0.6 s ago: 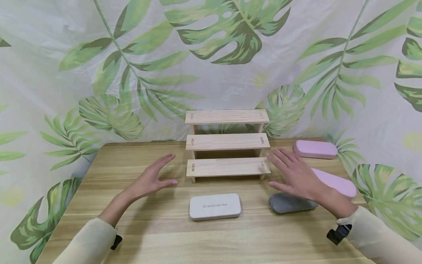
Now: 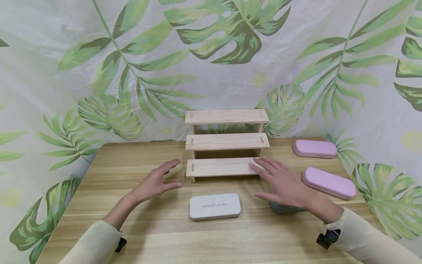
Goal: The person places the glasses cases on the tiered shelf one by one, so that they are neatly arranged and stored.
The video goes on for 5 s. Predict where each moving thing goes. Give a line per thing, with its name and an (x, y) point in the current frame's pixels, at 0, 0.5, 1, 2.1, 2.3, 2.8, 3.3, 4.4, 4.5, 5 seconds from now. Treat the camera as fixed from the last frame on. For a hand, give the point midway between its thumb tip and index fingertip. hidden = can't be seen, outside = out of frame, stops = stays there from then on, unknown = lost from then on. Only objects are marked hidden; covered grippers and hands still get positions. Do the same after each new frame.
left hand: (174, 172) (180, 174) (181, 173) (185, 170) stops
right hand: (244, 178) (229, 190) (219, 201) (209, 207) (209, 207) (208, 206) (208, 206) (211, 206) (211, 206) (215, 205)

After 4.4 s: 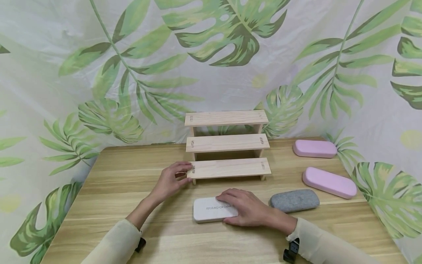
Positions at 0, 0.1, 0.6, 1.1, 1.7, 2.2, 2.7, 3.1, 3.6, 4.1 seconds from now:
white glasses case: (218, 209) (219, 209) (222, 207) (223, 202) (227, 192) (229, 180) (232, 164) (233, 154) (231, 144) (225, 134)
right hand: (212, 208) (213, 208) (216, 207) (218, 201) (222, 191) (225, 181) (228, 165) (230, 156) (227, 145) (221, 136)

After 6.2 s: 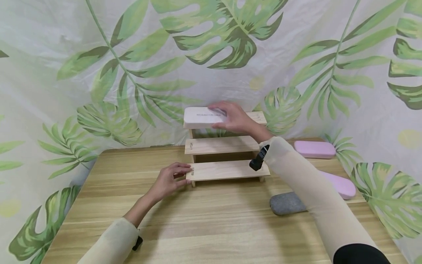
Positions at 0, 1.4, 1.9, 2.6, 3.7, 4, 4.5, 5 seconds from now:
white glasses case: (207, 117) (201, 118) (200, 118) (198, 118) stops
right hand: (203, 118) (196, 118) (195, 118) (193, 117) (193, 117) (199, 120) (206, 125) (215, 134)

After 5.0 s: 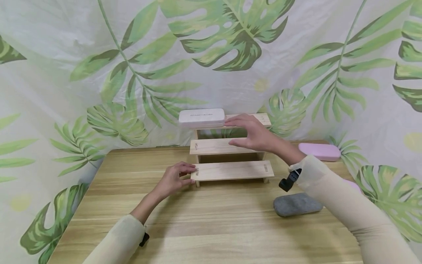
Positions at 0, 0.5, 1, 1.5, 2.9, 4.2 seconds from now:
right hand: (219, 134) (228, 143) (239, 152) (248, 161) (271, 186) (283, 203)

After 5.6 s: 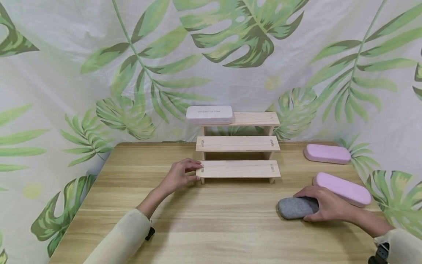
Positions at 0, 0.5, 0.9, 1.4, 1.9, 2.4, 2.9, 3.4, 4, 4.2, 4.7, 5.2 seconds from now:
gray felt glasses case: (302, 207) (301, 203) (298, 198) (296, 185) (295, 177) (295, 171) (293, 163) (291, 153) (288, 142) (287, 139) (281, 128) (274, 121)
right hand: (288, 206) (287, 202) (285, 196) (284, 185) (285, 177) (284, 171) (283, 163) (282, 154) (279, 143) (278, 139) (272, 129) (264, 122)

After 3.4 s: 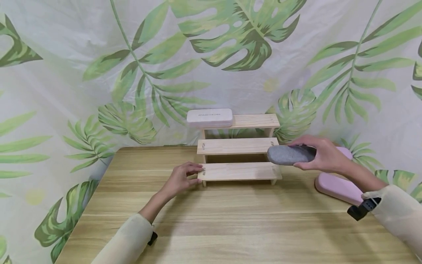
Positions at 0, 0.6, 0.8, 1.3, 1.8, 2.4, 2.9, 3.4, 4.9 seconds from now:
gray felt glasses case: (292, 155) (289, 144) (287, 140) (281, 129) (274, 122) (269, 119) (265, 118) (265, 118) (257, 117)
right hand: (283, 155) (280, 145) (279, 141) (272, 131) (264, 124) (258, 120) (255, 119) (254, 119) (246, 117)

